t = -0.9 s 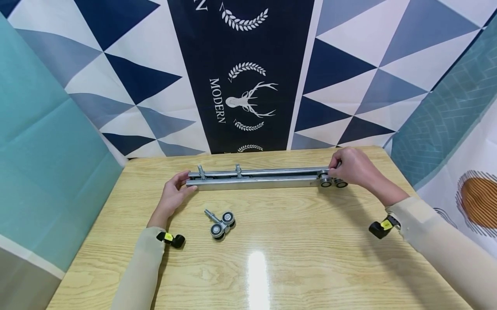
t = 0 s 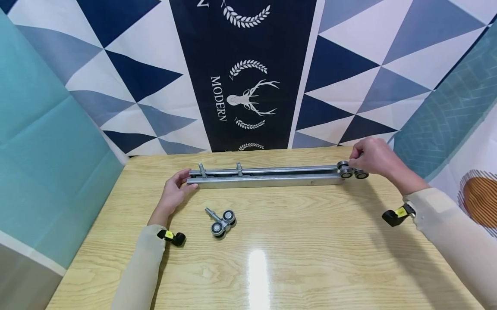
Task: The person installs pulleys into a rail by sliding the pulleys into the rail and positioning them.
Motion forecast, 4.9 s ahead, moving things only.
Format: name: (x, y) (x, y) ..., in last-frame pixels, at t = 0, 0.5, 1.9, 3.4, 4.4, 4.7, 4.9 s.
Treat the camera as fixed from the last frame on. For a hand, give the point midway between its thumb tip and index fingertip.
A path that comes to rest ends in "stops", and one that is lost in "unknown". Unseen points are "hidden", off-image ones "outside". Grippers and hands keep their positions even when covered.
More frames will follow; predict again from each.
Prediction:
metal four-wheel pulley with bolt: (353, 171) (358, 169) (355, 176) (354, 175) (349, 173) (345, 173) (342, 172)
right hand: (362, 163) (367, 163) (361, 167) (365, 161) (359, 160) (355, 160) (351, 160)

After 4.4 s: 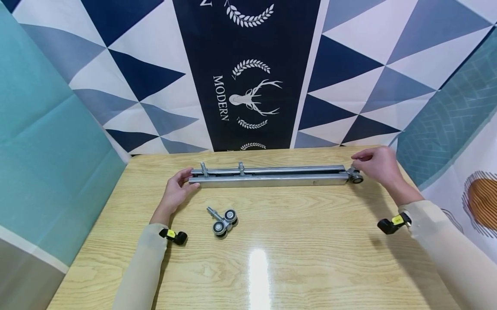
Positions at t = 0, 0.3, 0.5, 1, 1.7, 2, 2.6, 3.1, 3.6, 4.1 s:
metal four-wheel pulley with bolt: (352, 174) (348, 173) (345, 173) (332, 171) (311, 171) (301, 171) (286, 172) stops
right hand: (362, 160) (358, 160) (354, 161) (342, 161) (319, 161) (307, 162) (292, 163) stops

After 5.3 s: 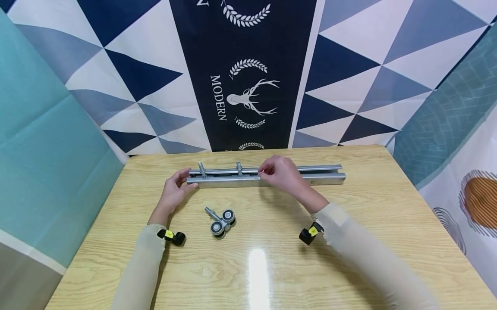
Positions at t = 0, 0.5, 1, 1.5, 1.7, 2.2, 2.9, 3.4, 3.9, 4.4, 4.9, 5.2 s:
right hand: (268, 173) (253, 179) (240, 187) (227, 195) (222, 198) (217, 205) (216, 212) (215, 212) (214, 204) (214, 203) (225, 212) (229, 213)

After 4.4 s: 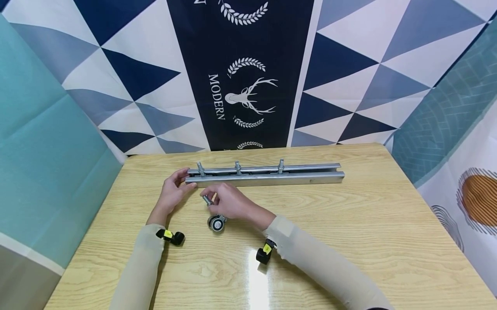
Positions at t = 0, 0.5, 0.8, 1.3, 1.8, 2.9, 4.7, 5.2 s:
metal four-wheel pulley with bolt: (217, 218) (220, 222) (221, 222) (221, 222) (220, 222) (221, 220) (282, 195) (303, 182)
right hand: (213, 202) (224, 212) (227, 213) (221, 214) (225, 217) (228, 217) (292, 188) (311, 174)

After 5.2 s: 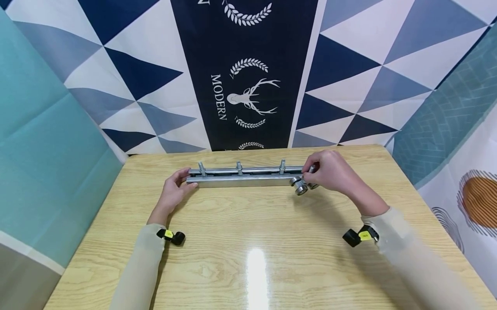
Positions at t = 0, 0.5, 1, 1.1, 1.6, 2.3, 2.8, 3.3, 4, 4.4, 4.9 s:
metal four-wheel pulley with bolt: (304, 183) (323, 174) (341, 170) (345, 169) (359, 166) (357, 171) (354, 174) (355, 174) (354, 175) (352, 174) (347, 172)
right hand: (313, 175) (332, 165) (351, 161) (354, 160) (368, 157) (366, 163) (362, 165) (365, 160) (365, 161) (362, 161) (356, 161)

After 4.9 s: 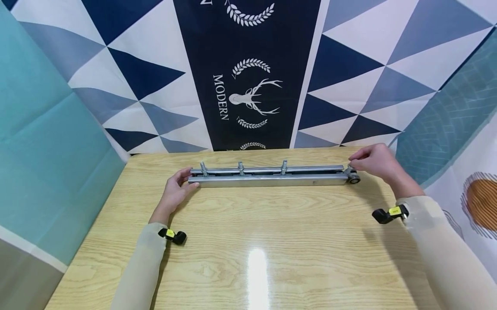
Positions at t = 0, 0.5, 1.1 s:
metal four-wheel pulley with bolt: (349, 173) (337, 171) (327, 170)
right hand: (358, 162) (346, 163) (337, 164)

